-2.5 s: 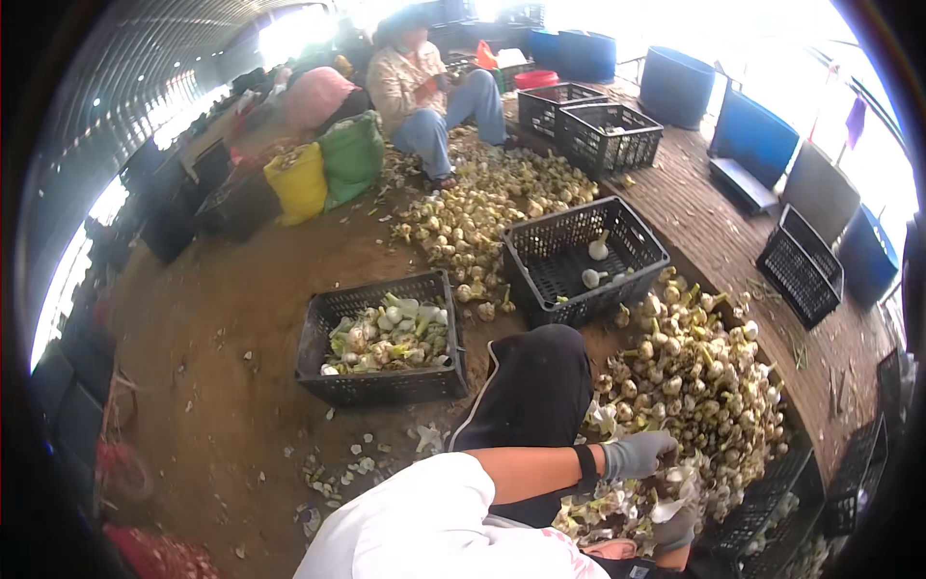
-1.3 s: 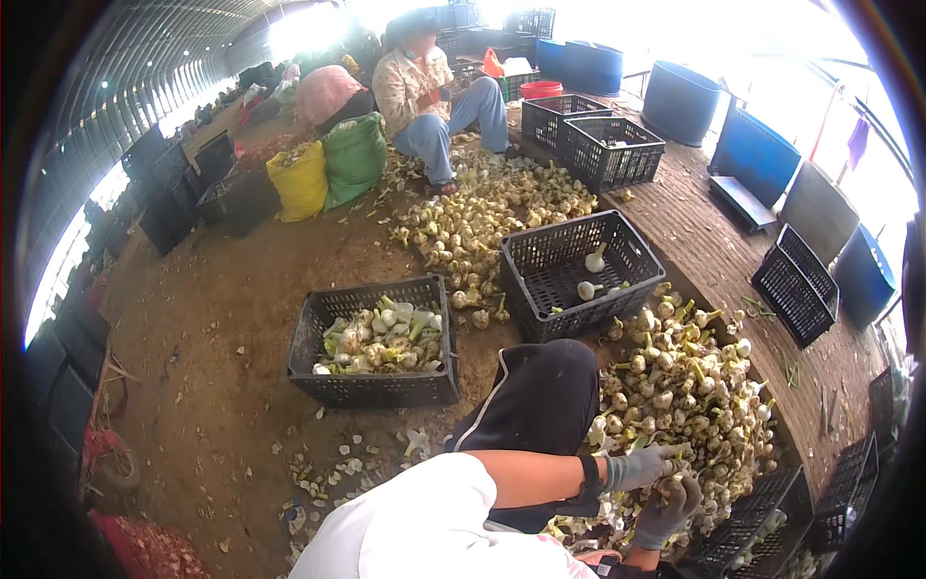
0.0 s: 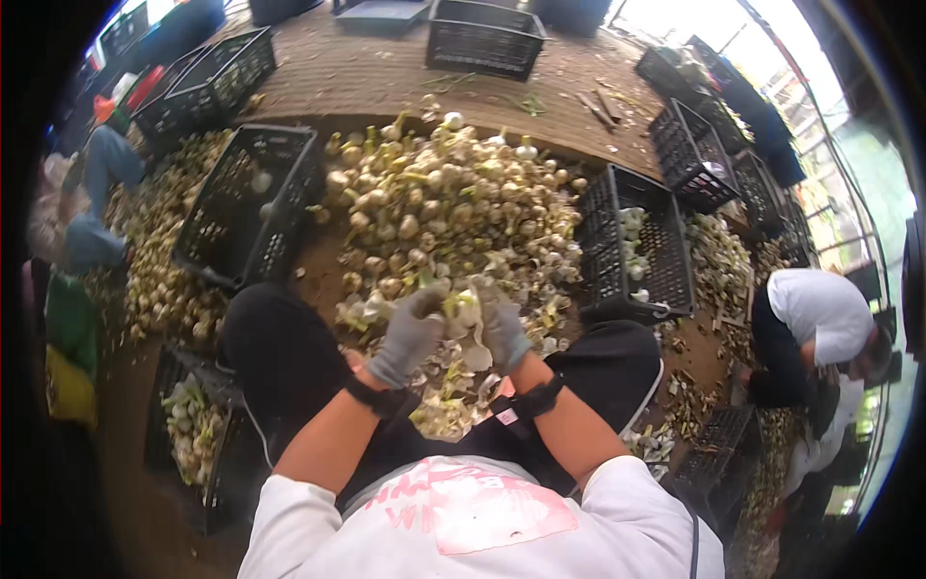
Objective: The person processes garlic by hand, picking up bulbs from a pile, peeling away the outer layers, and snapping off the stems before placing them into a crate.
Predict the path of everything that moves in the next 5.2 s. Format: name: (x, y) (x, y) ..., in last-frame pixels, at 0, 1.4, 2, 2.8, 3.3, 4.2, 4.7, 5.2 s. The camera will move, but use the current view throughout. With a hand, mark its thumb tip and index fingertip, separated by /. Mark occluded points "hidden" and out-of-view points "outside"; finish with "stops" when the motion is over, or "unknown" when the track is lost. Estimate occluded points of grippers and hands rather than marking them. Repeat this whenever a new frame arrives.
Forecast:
white garlic bulb with short stem: (463, 307) (443, 284) (457, 243) (481, 282) (477, 279) (506, 290) (477, 269) (627, 265)
left hand: (437, 319)/(443, 294) (419, 288)/(424, 268) (427, 236)/(433, 226) (448, 271)/(453, 262) (447, 276)/(452, 267) (462, 267)/(474, 264) (449, 265)/(464, 258) (485, 375)/(495, 347)
right hand: (476, 283)/(455, 276) (461, 262)/(466, 254) (482, 252)/(485, 236) (488, 284)/(491, 283) (485, 291)/(489, 284) (518, 287)/(501, 290) (495, 325)/(502, 279) (626, 248)/(618, 249)

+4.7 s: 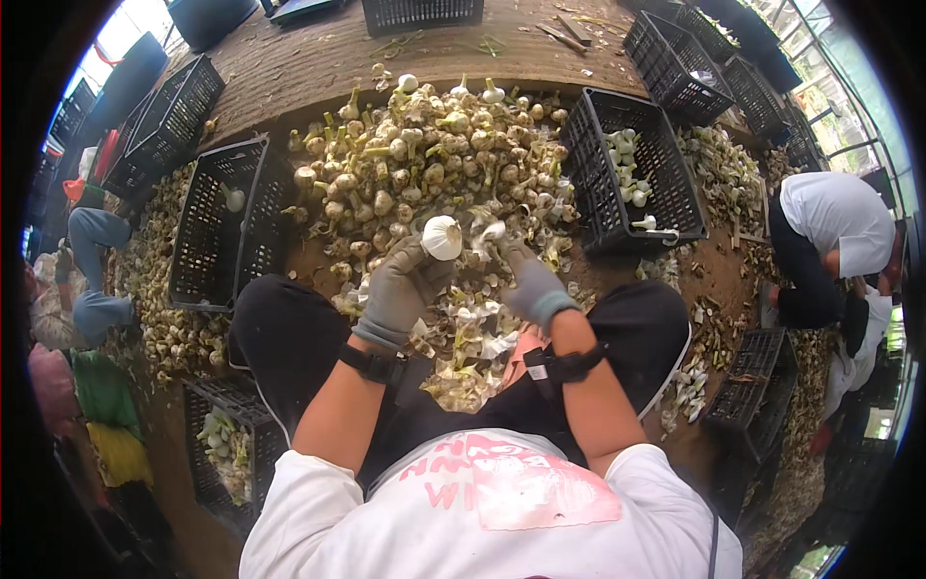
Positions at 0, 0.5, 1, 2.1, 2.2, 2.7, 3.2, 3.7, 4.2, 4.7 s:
white garlic bulb with short stem: (441, 237) (616, 197) hidden hidden hidden hidden hidden hidden hidden hidden
large garlic bulb with green stem: hidden hidden (471, 223) (453, 263) (460, 259) (437, 259) (430, 258) (446, 249) (456, 299) (434, 241)
left hand: (409, 242)/(426, 228) (479, 346)/(487, 313) (462, 373)/(472, 340) (428, 283)/(416, 255) (431, 266)/(424, 244) (395, 241)/(384, 214) (399, 262)/(388, 224) (426, 288)/(433, 267) (397, 282)/(397, 266) (418, 271)/(403, 244)
right hand: (480, 291)/(479, 238) (612, 178)/(602, 180) (457, 233)/(456, 223) (461, 241)/(430, 254) (469, 256)/(443, 251) (429, 284)/(419, 270) (425, 276)/(416, 255) (453, 217)/(426, 231) (459, 265)/(408, 262) (439, 229)/(428, 217)

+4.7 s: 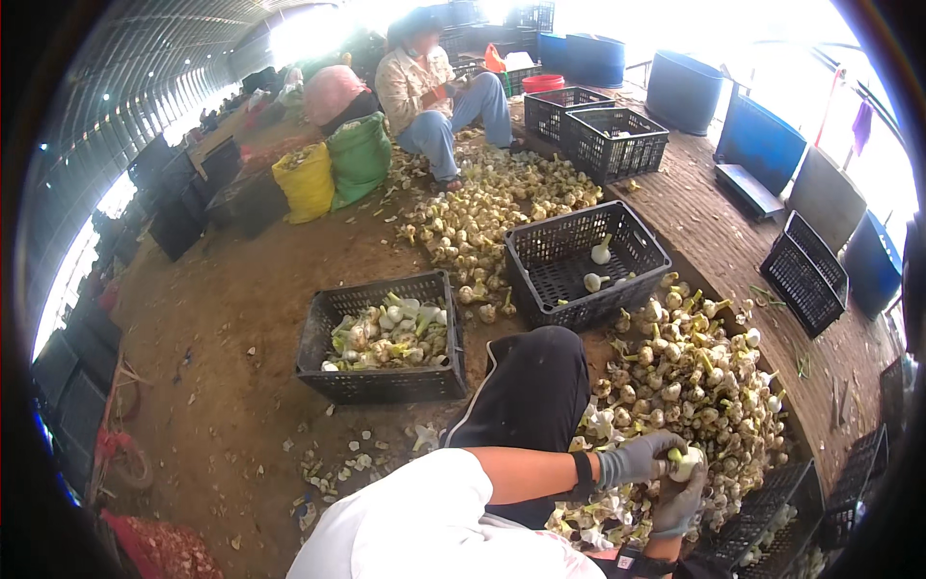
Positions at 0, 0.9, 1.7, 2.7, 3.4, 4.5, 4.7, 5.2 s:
large garlic bulb with green stem: (686, 463) (680, 454) (659, 480) (672, 476) (671, 448) (583, 282) hidden hidden
large garlic bulb with long stem: hidden hidden hidden hidden hidden (708, 380) (708, 380) (681, 379)
left hand: (663, 466)/(675, 444) (658, 446)/(669, 421) (637, 447)/(659, 448) (646, 482)/(671, 476) (650, 425)/(655, 432) (634, 327)/(640, 304) (667, 381)/(683, 357) (665, 360)/(670, 358)
right hand: (697, 462)/(695, 448) (684, 462)/(691, 446) (681, 467)/(661, 454) (689, 468)/(687, 458) (651, 462)/(674, 462) (599, 488)/(600, 477) (595, 492)/(596, 483) (600, 483)/(604, 469)

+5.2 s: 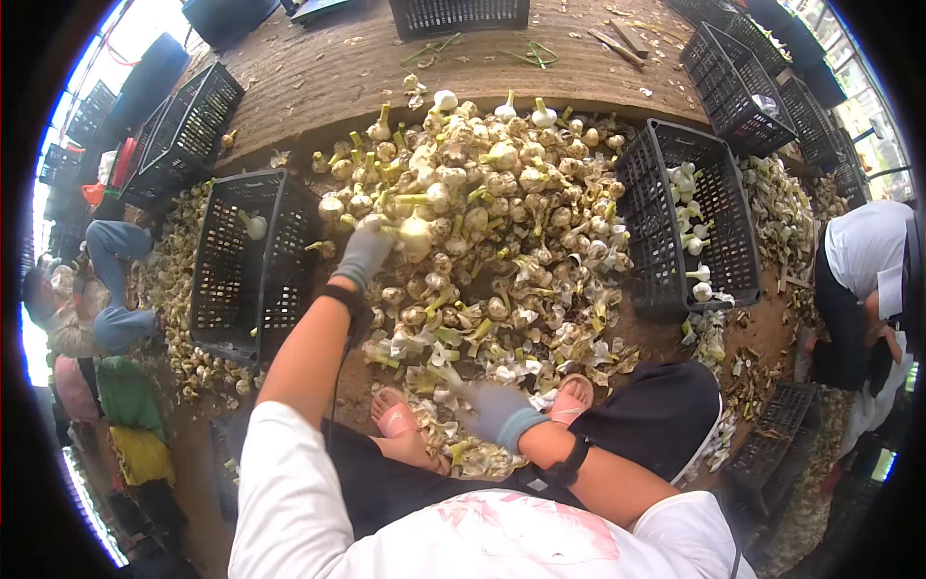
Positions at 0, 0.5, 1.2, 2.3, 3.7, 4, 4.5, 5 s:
large garlic bulb with long stem: (414, 234) (474, 359) (470, 380) (484, 356) (515, 436) (509, 336) (466, 318) (438, 314)
left hand: (383, 237)/(389, 224) (412, 337)/(425, 322) (417, 375)/(409, 346) (422, 344)/(436, 328) (428, 365)/(428, 339) (470, 387)/(473, 352) (415, 361)/(411, 342) (374, 357)/(381, 344)
right hand: (454, 412)/(448, 387) (456, 377)/(484, 323) (459, 407)/(475, 349) (468, 386)/(493, 342) (516, 426)/(464, 371) (522, 329)/(516, 303) (545, 330)/(525, 328) (526, 343)/(520, 341)

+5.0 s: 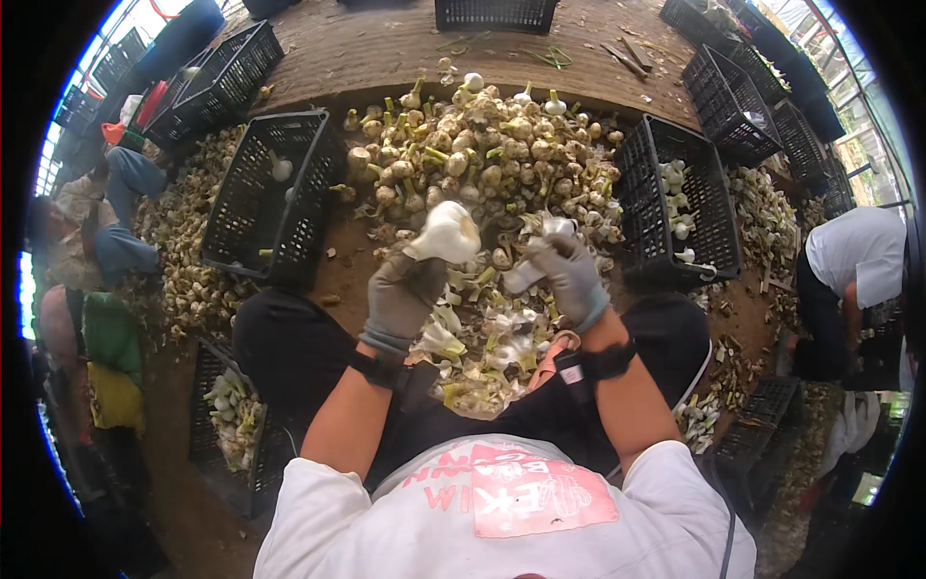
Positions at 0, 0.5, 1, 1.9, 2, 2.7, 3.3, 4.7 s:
large garlic bulb with long stem: (450, 233) (235, 183) (292, 185) stops
garlic bulb with slender green stem: hidden hidden (381, 204) (496, 260) (490, 263) (463, 253) (470, 255) (470, 231)
left hand: (396, 243)/(404, 233) (250, 191)/(246, 186) (381, 213)/(368, 196) (475, 257)/(496, 236) (475, 254)/(496, 236) (435, 226)/(453, 224) (426, 259)/(425, 227) (423, 232)/(433, 227)
right hand: (532, 245)/(525, 246) (479, 326)/(462, 317) (476, 338)/(455, 311) (518, 240)/(494, 246) (517, 239)/(488, 246) (475, 276)/(478, 266) (478, 262)/(483, 233) (533, 262)/(525, 233)

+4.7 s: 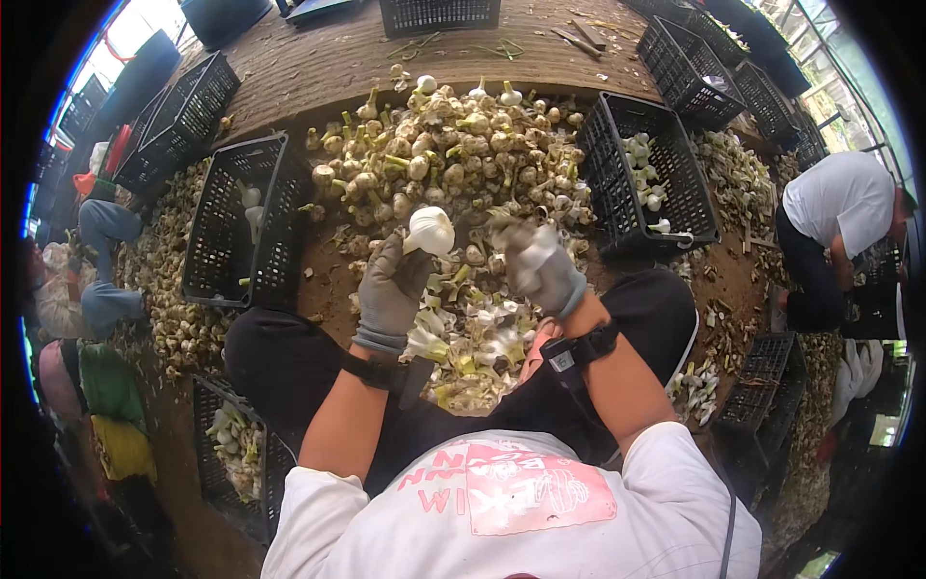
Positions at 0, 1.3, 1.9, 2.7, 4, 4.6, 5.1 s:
garlic bulb with slender green stem: (430, 232) hidden (461, 305) (473, 301) (514, 288) (503, 262) (240, 215)
round garlic bulb with green stem: hidden (368, 173) (459, 241) (463, 259) (450, 251) (448, 259) (252, 233)
left hand: (383, 240)/(393, 233) (374, 187)/(369, 167) (420, 214)/(425, 208) (405, 262)/(409, 242) (403, 261)/(412, 250) (407, 272)/(413, 259) (216, 254)/(220, 242)
right hand: (498, 253)/(486, 225) (453, 328)/(433, 315) (447, 258)/(466, 224) (456, 263)/(443, 243) (527, 220)/(513, 249) (507, 216)/(491, 232) (449, 309)/(437, 296)

